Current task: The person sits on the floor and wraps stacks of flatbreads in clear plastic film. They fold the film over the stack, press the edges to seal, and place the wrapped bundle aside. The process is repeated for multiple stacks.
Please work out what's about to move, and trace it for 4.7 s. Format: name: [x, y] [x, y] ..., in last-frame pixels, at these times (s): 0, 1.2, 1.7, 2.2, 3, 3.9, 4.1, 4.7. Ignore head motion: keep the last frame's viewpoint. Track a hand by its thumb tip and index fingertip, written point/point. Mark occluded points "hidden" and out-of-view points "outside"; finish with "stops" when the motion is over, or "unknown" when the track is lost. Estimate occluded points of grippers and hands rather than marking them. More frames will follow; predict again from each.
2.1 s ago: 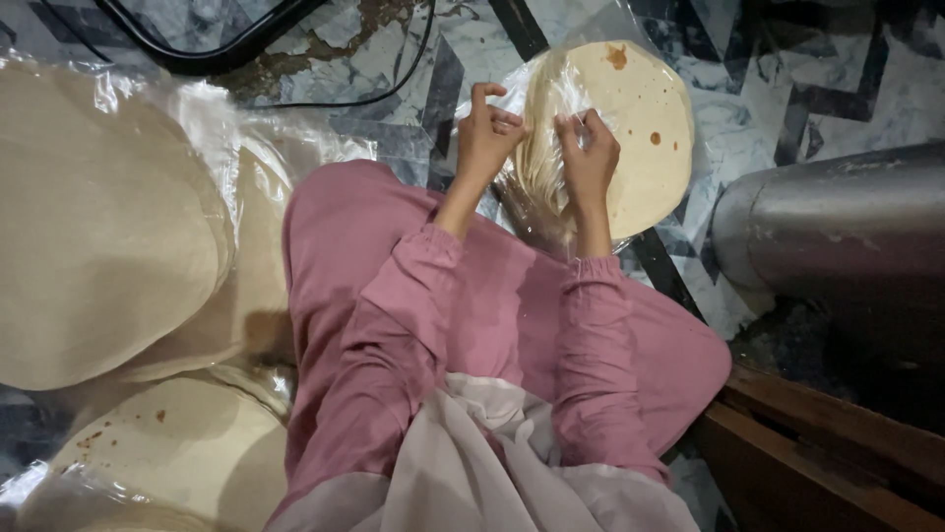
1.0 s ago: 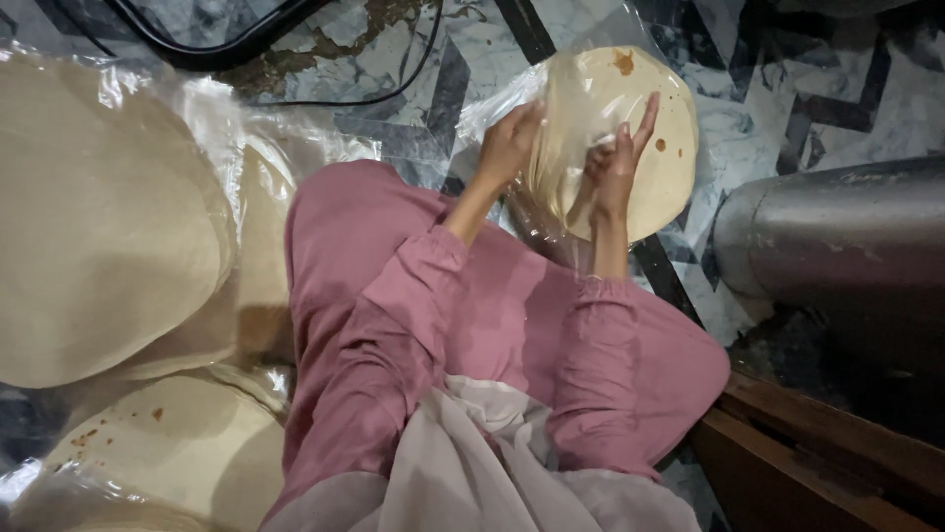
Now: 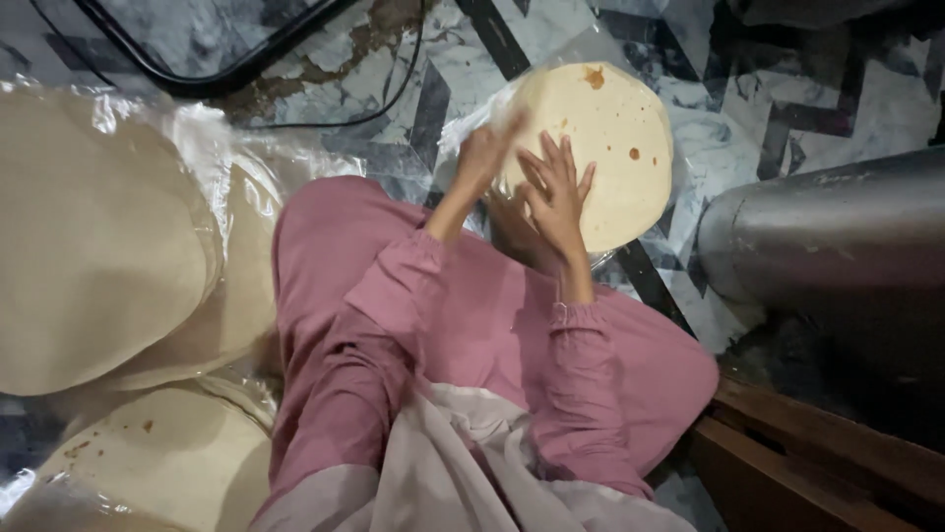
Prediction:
brown-spotted flatbread stack with plastic film: [588, 155] [596, 179] [582, 169] [600, 189] outside outside outside outside
left hand: [511, 112]/[509, 145] [525, 170]/[500, 147] [518, 168]/[506, 164] [557, 154]/[547, 149] [364, 393]/[346, 342] outside outside [125, 504]/[44, 508]
right hand: [522, 189]/[520, 153] [569, 183]/[568, 153] [580, 233]/[558, 235] [525, 216]/[512, 201] [315, 364]/[307, 357] [211, 477]/[222, 448] [224, 470]/[221, 442] [197, 506]/[150, 452]

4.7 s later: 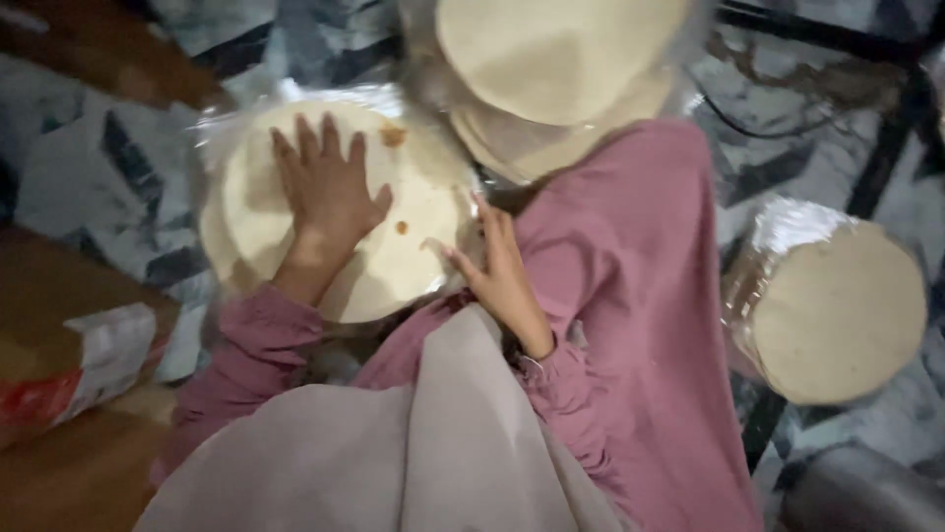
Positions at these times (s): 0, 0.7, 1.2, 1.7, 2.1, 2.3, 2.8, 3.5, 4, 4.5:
brown-spotted flatbread stack with plastic film: [347, 210] outside stops
plain flatbread stack with plastic film: [836, 313] [836, 313] [836, 313] [863, 358] [866, 363] [875, 366] [861, 363] [882, 369] [883, 373] [868, 367]
left hand: [387, 191]/[359, 136] [781, 225]/[774, 209] [820, 264]/[818, 252] [781, 266]/[789, 258] [799, 293]/[792, 269] [803, 291]/[796, 275] [792, 280]/[792, 271] [809, 279]/[807, 263] [809, 310]/[840, 299] [793, 273]/[786, 263]
right hand: [450, 251]/[479, 193] [809, 288]/[827, 265] [816, 267]/[858, 266] [798, 286]/[810, 286] [797, 297]/[808, 296] [820, 304]/[804, 294] [825, 314]/[834, 315] [835, 322]/[839, 308] [827, 312]/[830, 308] [833, 320]/[820, 321]

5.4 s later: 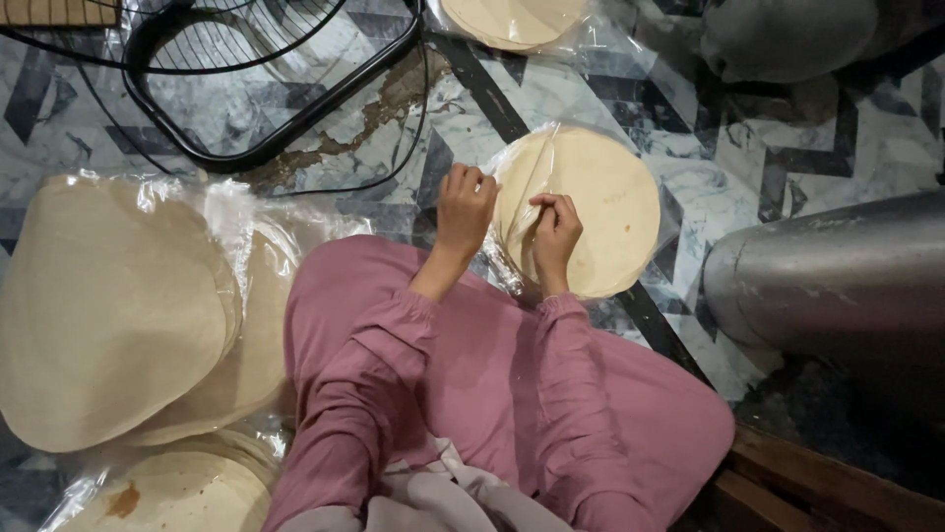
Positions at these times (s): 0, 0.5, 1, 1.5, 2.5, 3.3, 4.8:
left hand: [494, 186]/[490, 186] [528, 224]/[530, 206] [490, 199]/[481, 199] [524, 213]/[520, 198] [507, 197]/[496, 193] [532, 222]/[532, 195] [508, 201]/[492, 200]
right hand: [550, 206]/[536, 202] [537, 192]/[535, 204] [555, 206]/[572, 182] [550, 202]/[537, 203] [534, 208]/[539, 204] [542, 203]/[539, 206] [550, 206]/[548, 203]

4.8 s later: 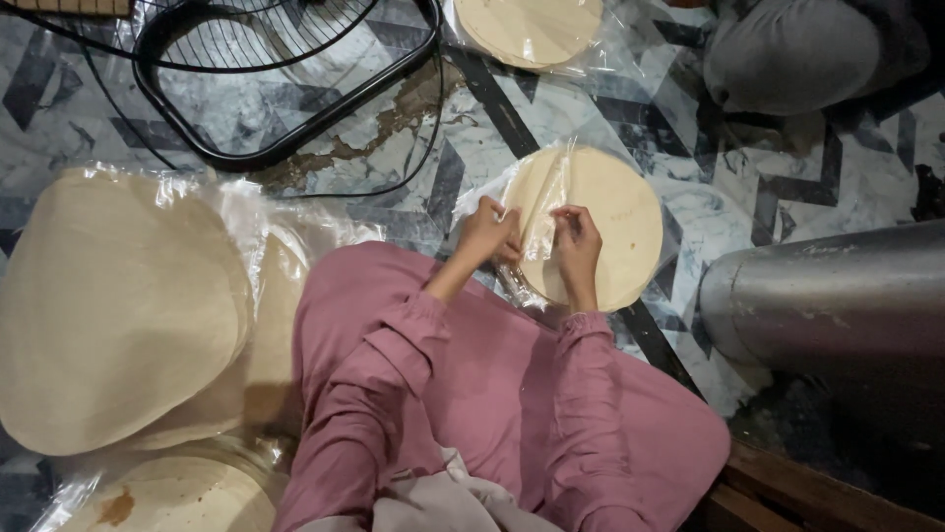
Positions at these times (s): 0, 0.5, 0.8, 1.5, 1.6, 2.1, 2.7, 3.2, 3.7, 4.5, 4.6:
left hand: [516, 210]/[499, 208] [511, 202]/[497, 194] [516, 207]/[496, 198] [542, 228]/[536, 221] [544, 232]/[539, 224] [527, 205]/[510, 179] [505, 209]/[496, 199] [528, 202]/[519, 198] [548, 226]/[534, 206] [528, 209]/[519, 204] [534, 208]/[525, 202]

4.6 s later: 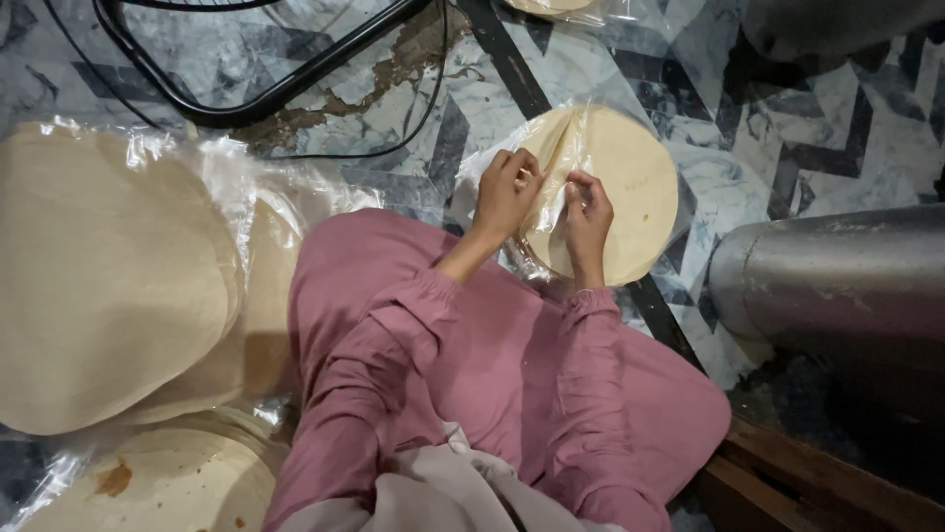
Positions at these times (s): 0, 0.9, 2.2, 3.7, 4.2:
left hand: [543, 175]/[534, 169] [511, 170]/[499, 156] [517, 166]/[515, 166] [522, 164]/[511, 168] [557, 202]/[548, 186]

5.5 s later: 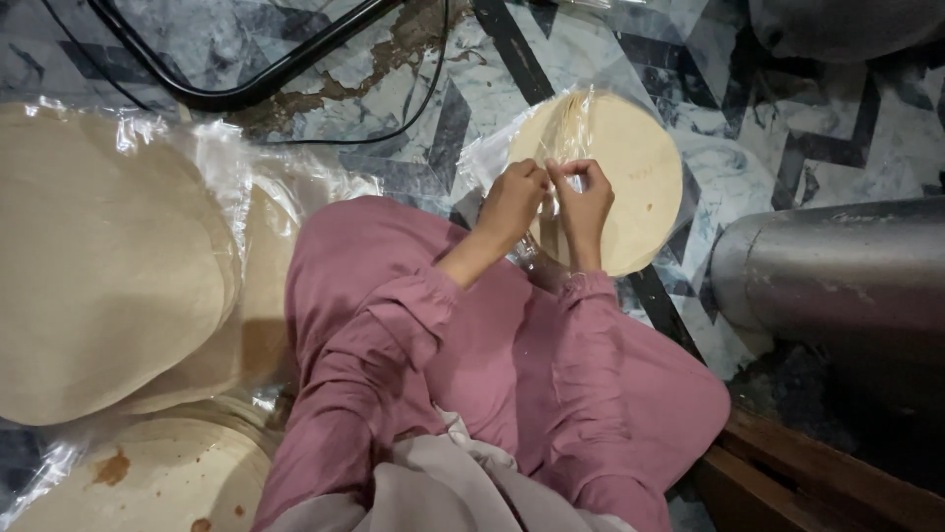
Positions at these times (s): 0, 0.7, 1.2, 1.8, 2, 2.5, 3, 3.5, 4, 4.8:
left hand: [545, 190]/[545, 183] [507, 156]/[505, 157] [550, 189]/[543, 187] [497, 164]/[491, 162] [500, 167]/[500, 169] [529, 159]/[520, 157] [546, 179]/[542, 174] [517, 160]/[509, 158] [554, 195]/[560, 173] [524, 157]/[516, 154]

